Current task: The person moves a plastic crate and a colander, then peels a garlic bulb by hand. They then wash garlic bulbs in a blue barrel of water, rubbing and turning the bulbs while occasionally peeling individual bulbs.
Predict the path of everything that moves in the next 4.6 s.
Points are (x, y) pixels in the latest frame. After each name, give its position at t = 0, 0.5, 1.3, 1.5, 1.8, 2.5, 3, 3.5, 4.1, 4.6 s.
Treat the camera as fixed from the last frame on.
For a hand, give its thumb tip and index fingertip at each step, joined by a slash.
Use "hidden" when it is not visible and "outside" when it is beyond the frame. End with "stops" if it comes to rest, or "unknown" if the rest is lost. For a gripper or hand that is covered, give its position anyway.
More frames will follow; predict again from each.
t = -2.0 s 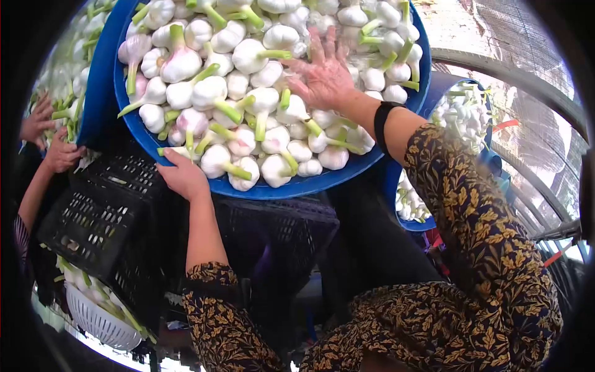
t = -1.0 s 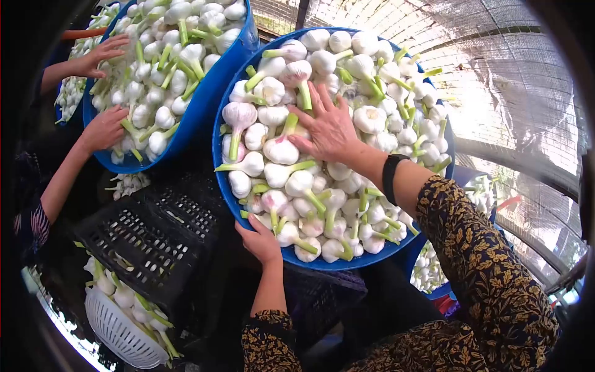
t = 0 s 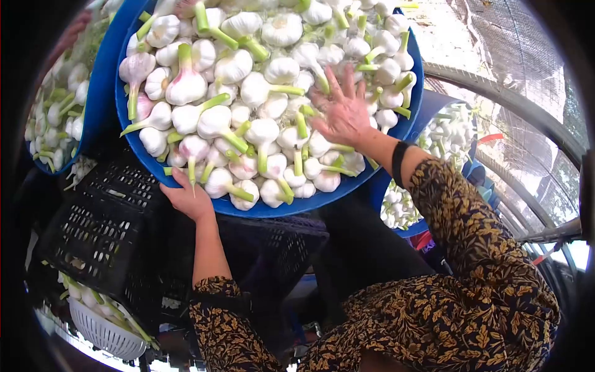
left hand: (174, 168)/(168, 174) (174, 167)/(167, 173) (173, 168)/(164, 172) (173, 169)/(166, 170) (173, 170)/(167, 174) (206, 182)/(174, 184) (405, 180)/(415, 158) (435, 151)/(442, 129) (411, 193)/(422, 175) (413, 193)/(424, 176)
right hand: (315, 121)/(313, 91) (295, 159)/(311, 150) (394, 68)/(411, 39) (349, 68)/(367, 39) (341, 85)/(356, 51) (405, 187)/(422, 169) (405, 172)/(409, 163) (449, 141)/(459, 130) (450, 145)/(453, 137) (456, 170)/(455, 166)

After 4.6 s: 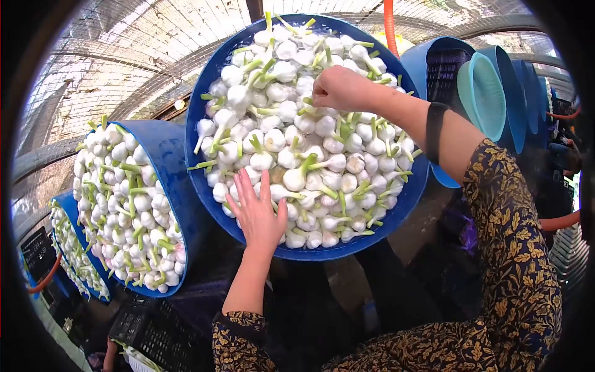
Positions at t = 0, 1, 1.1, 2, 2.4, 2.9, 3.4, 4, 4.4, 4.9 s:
left hand: (281, 202)/(264, 172) (269, 181)/(266, 180) (260, 181)/(258, 180) (267, 216)/(258, 205) (320, 210)/(317, 197) (306, 204)/(293, 184) (311, 198)/(287, 170) (294, 223)/(278, 199) (295, 176)/(269, 152) (268, 127)/(243, 107)
right hand: (319, 104)/(320, 100) (355, 157)/(352, 144) (333, 172)/(328, 157) (257, 139)/(265, 138) (357, 163)/(363, 159) (380, 99)/(377, 97) (351, 176)/(355, 147) (338, 134)/(346, 141) (332, 121)/(341, 92) (274, 75)/(278, 41)

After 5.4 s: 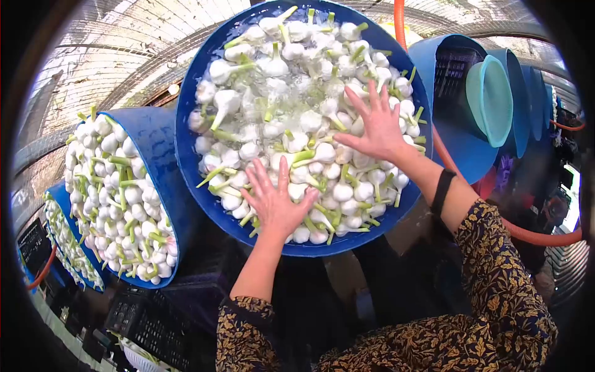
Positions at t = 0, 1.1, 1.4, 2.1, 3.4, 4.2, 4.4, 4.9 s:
white garlic bulb with green stem: hidden hidden hidden hidden (370, 165) (378, 190) (380, 190) (373, 188)
left hand: (308, 187)/(281, 153) (320, 235)/(304, 201) (297, 220)/(290, 206) (244, 206)/(221, 187) (372, 177)/(344, 162) (374, 198)/(365, 186) (371, 195)/(363, 184) (372, 200)/(368, 196)
right hand: (333, 140)/(340, 93) (339, 218)/(346, 186) (353, 180)/(359, 164) (342, 71)/(360, 44) (388, 155)/(368, 146) (392, 171)/(366, 173) (394, 167)/(366, 172) (383, 159)/(359, 168)

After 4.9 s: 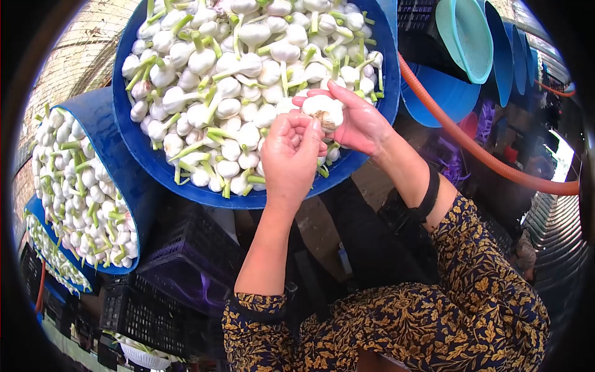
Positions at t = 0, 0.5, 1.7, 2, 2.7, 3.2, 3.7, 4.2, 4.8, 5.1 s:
white garlic bulb with green stem: (323, 112) (304, 124) (255, 325) (271, 337) (296, 328) (282, 323) (274, 327) (281, 289) (246, 275) (203, 292)
left hand: (320, 124)/(316, 121) (297, 133)/(285, 120) (262, 343)/(248, 327) (272, 354)/(262, 338) (298, 357)/(281, 339) (282, 341)/(266, 318) (282, 335)/(275, 311) (294, 310)/(296, 304) (255, 288)/(265, 288) (212, 299)/(217, 300)
right hand: (332, 79)/(304, 93) (309, 88)/(287, 107) (222, 315)/(231, 307) (238, 329)/(247, 322) (266, 311)/(267, 300) (249, 318)/(258, 311) (230, 333)/(240, 325) (233, 258)/(243, 264) (191, 248)/(212, 254) (151, 271)/(176, 272)

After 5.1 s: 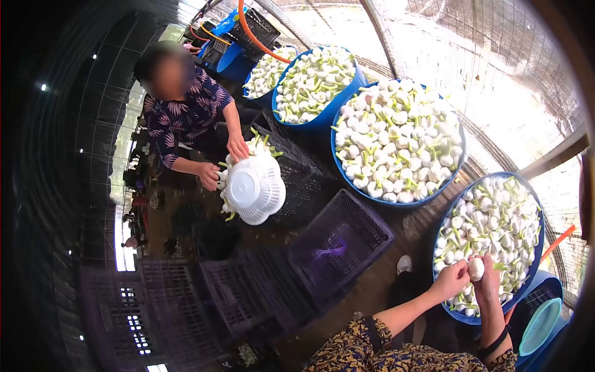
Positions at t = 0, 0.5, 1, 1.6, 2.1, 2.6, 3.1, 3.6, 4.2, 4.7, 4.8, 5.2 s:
white garlic bulb with green stem: (475, 269) (489, 261) hidden hidden hidden hidden hidden hidden hidden hidden hidden hidden
left hand: (468, 272)/(463, 275) (475, 271)/(473, 268) (452, 272)/(448, 271) (456, 256)/(460, 234) (465, 262)/(469, 241) (458, 260)/(461, 242) (444, 240)/(441, 220) stops
right hand: (490, 251)/(478, 257) (497, 247)/(492, 252) (477, 256)/(492, 236) (475, 230)/(486, 206) (489, 210)/(497, 194) (479, 237)/(485, 230) (488, 239)/(496, 231) (472, 267)/(481, 251) (479, 270)/(488, 265) (484, 245)/(489, 242) (500, 228)/(507, 220) (488, 244)/(493, 237)

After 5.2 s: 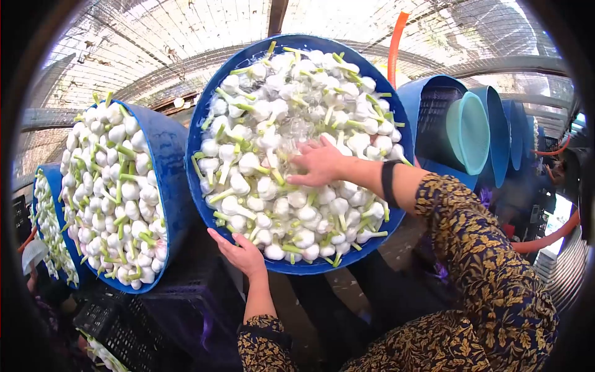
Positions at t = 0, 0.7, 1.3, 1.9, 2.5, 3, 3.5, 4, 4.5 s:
white garlic bulb with green stem: hidden hidden (305, 172) (320, 206) (313, 226) (312, 227) (312, 231) (313, 222) (325, 187)
left hand: (235, 234)/(208, 229) (234, 235)/(208, 228) (281, 219)/(255, 197) (314, 222)/(308, 203) (316, 230)/(315, 218) (313, 237)/(310, 216) (304, 238)/(302, 219) (309, 236)/(305, 218) (296, 223)/(293, 210)
right hand: (291, 171)/(293, 148) (311, 145)/(319, 123) (310, 186)/(299, 153) (328, 220)/(304, 197) (326, 236)/(293, 207) (325, 237)/(293, 211) (327, 245)/(287, 225) (324, 235)/(290, 211) (322, 204)/(305, 180)

